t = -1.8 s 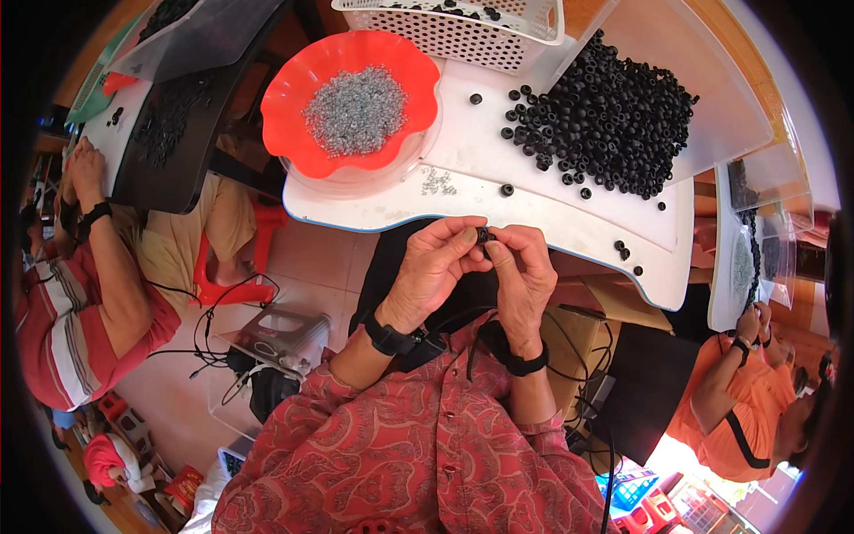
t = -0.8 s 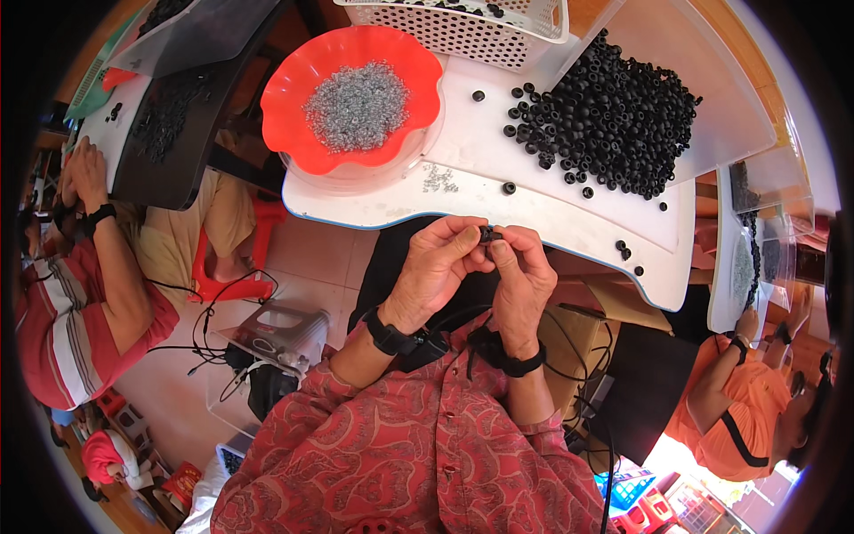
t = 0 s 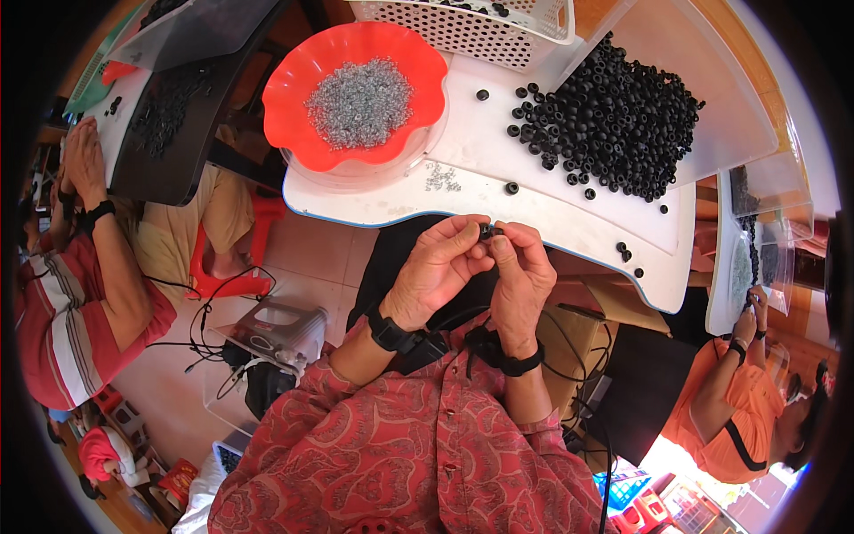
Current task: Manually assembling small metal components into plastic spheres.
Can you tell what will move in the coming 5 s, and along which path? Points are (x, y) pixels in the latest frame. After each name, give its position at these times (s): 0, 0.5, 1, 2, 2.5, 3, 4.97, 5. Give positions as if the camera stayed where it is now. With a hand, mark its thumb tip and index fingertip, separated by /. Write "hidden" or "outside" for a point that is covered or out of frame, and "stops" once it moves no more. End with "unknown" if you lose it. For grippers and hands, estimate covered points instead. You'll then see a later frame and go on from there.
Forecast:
black plastic sphere: (484, 231) (485, 232) (484, 233) (479, 240) hidden hidden (479, 250) (479, 250)
left hand: (468, 224)/(485, 218) (470, 226)/(486, 221) (467, 225)/(485, 221) (467, 236)/(476, 228) (465, 241)/(472, 230) (469, 247)/(474, 236) (457, 240)/(465, 240) (457, 240)/(465, 240)
right hand: (497, 239)/(498, 230) (496, 242)/(499, 232) (495, 242)/(497, 233) (489, 248)/(493, 239) (479, 247)/(479, 238) (478, 254)/(478, 243) (477, 265)/(487, 238) (479, 264)/(487, 237)

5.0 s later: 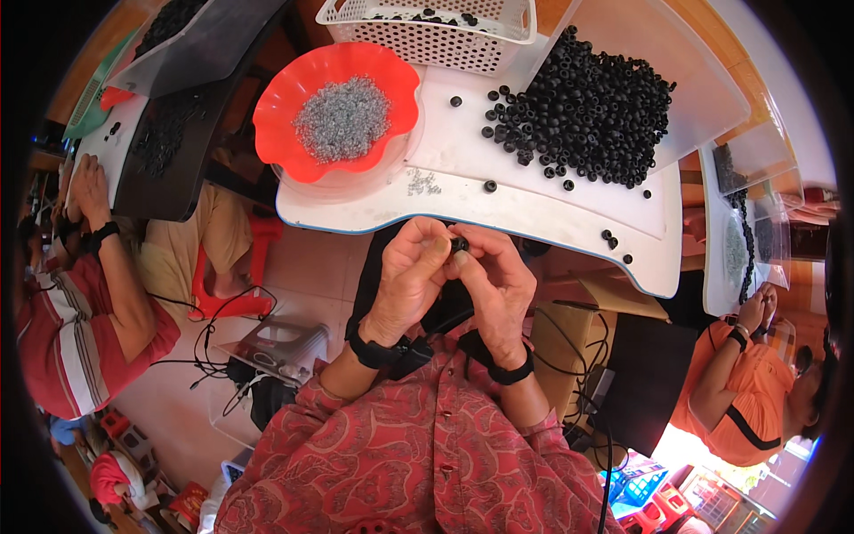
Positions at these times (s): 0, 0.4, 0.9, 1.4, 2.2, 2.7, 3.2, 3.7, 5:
black plastic sphere: (459, 246) (455, 245) (459, 249) (457, 249) (485, 188) hidden hidden hidden hidden
black plastic sphere: hidden hidden hidden hidden hidden hidden hidden (527, 159) (468, 229)
left hand: (437, 238)/(445, 237) (438, 239)/(441, 236) (445, 251)/(465, 237) (440, 250)/(459, 238) (435, 208)/(455, 212) (435, 213)/(451, 217) unknown
right hand: (461, 260)/(466, 233) (461, 259)/(465, 235) (432, 253)/(460, 223) (431, 254)/(452, 228) (493, 191)/(491, 185) (536, 54)/(531, 51) (529, 179)/(531, 171) (533, 171)/(535, 161) (483, 226)/(480, 214)

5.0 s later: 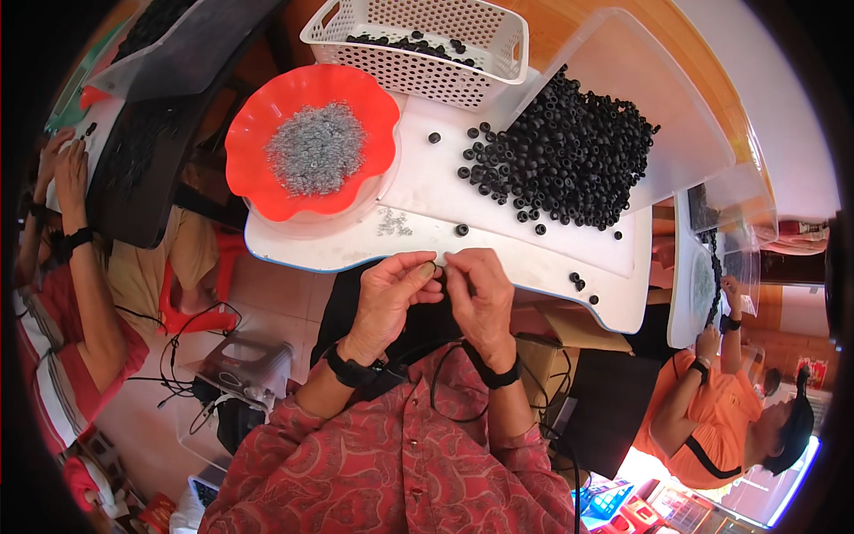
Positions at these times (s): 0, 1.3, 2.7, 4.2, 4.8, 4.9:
black plastic sphere: (438, 271) (413, 275) (425, 277) hidden hidden hidden
small metal spring: hidden (431, 234) (452, 244) (446, 265) (444, 251) (452, 248)
left hand: (424, 267)/(433, 254) (400, 273)/(411, 259) (412, 271)/(424, 264) (436, 268)/(443, 259) (433, 255)/(438, 251) (422, 238)/(423, 237)
right hand: (452, 269)/(451, 258) (441, 241)/(443, 236) (462, 248)/(465, 248) (451, 269)/(448, 273) (453, 255)/(450, 256) (458, 252)/(456, 250)

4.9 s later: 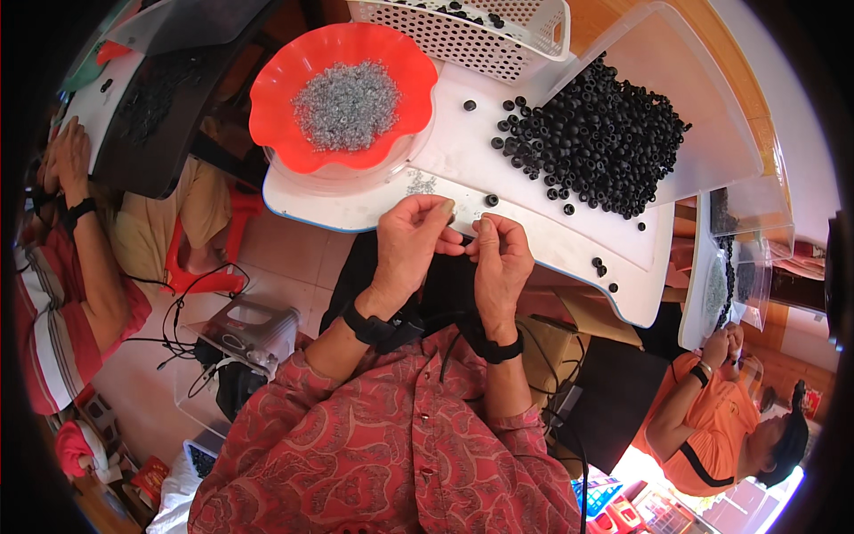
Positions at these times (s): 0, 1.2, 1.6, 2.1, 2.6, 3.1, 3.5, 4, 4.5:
black plastic sphere: hidden (461, 235) (467, 254) (465, 247) (468, 245) (470, 247) (475, 253) stops
small metal spring: (479, 219) (464, 234) hidden hidden hidden hidden hidden hidden hidden
small black plastic insert: hidden hidden hidden hidden (538, 174) (496, 223) (486, 239) stops
left hand: (450, 205)/(451, 205) (447, 230)/(463, 220) (456, 243)/(474, 237) (455, 241)/(474, 235) (455, 236)/(472, 231) (457, 236)/(474, 230) (464, 245)/(480, 232) stops
right hand: (486, 223)/(483, 221) (476, 247)/(481, 241) (475, 257)/(479, 254) (481, 246)/(484, 246) (535, 179)/(542, 174) (500, 228)/(500, 216) (491, 248)/(495, 237) (492, 247)/(495, 233) (492, 246)/(490, 230)

